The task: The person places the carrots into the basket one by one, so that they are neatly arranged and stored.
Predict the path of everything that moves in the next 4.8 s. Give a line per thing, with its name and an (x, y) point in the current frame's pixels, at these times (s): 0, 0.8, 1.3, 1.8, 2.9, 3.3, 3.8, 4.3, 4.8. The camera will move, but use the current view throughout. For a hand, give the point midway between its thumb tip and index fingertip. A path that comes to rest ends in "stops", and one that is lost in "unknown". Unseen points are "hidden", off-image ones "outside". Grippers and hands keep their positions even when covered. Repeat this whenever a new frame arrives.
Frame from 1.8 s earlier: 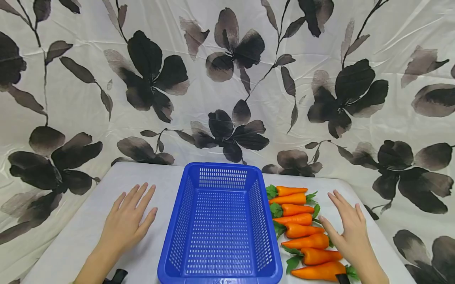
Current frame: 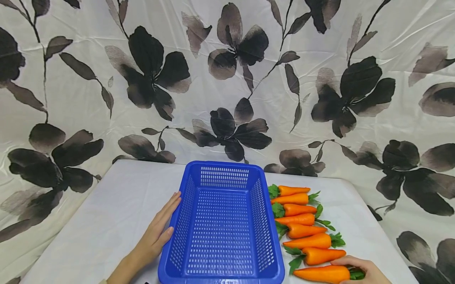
orange carrot with green leaves: (326, 274) (333, 268) (334, 244) (327, 213) (265, 152) (242, 154) (228, 166) (224, 179) (223, 187)
right hand: (326, 267) (333, 262) (335, 241) (328, 212) (267, 153) (245, 154) (230, 165) (225, 177) (224, 185)

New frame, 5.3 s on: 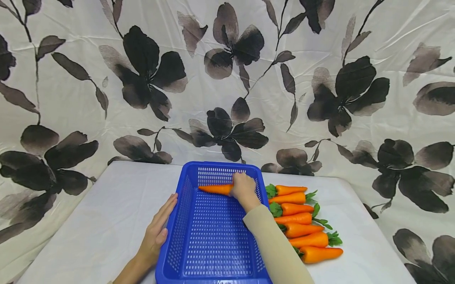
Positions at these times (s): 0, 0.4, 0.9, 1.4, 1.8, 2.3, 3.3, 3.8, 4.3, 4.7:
right hand: (225, 189) (224, 187) (232, 164) (261, 151) (296, 155) (338, 181) (330, 230) (326, 239) (322, 251) (323, 253)

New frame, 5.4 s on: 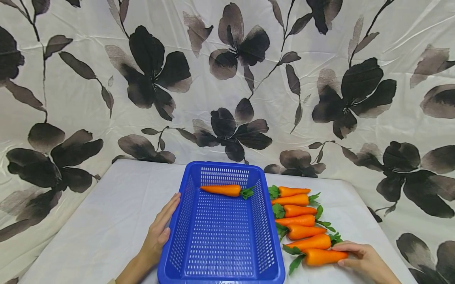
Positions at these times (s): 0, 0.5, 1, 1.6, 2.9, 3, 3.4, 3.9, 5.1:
orange carrot with green leaves: (324, 256) (327, 238) (324, 222) (312, 203) (253, 159) (247, 158) (228, 158) (216, 174) (223, 197)
right hand: (327, 252) (331, 236) (327, 221) (319, 203) (262, 160) (255, 159) (236, 159) (223, 173) (229, 196)

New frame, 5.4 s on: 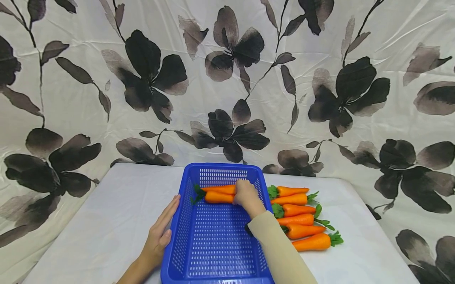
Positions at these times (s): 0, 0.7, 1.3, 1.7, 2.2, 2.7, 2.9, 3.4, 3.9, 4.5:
orange carrot with green leaves: (311, 243) (311, 243) (311, 243) (311, 243) (311, 243) (311, 243) (317, 247) (317, 250) (315, 247) (322, 235)
right hand: (229, 197) (231, 182) (259, 168) (292, 172) (316, 193) (317, 219) (314, 228) (315, 240) (315, 239) (322, 228)

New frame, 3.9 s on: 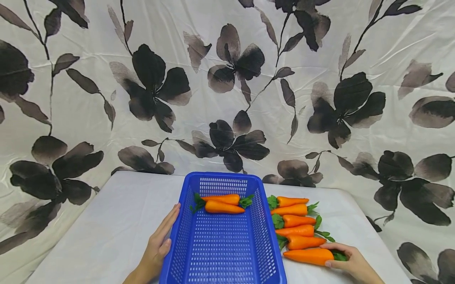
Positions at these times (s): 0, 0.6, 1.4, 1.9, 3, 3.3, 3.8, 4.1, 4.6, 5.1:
orange carrot with green leaves: (313, 256) (319, 243) (313, 201) (288, 173) (231, 183) (227, 197) (227, 210) (226, 216) stops
right hand: (315, 250) (322, 239) (318, 200) (294, 173) (235, 180) (230, 191) (230, 205) (230, 211) (229, 212) (233, 198)

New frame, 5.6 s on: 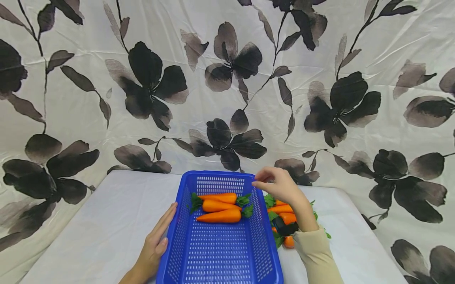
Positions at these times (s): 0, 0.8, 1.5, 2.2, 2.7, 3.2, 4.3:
orange carrot with green leaves: (290, 241) (290, 241) (300, 241) (302, 244) (303, 244) (305, 242) (305, 202)
right hand: (248, 182) (305, 193) (303, 229) (304, 240) (305, 239) (308, 238) (310, 206)

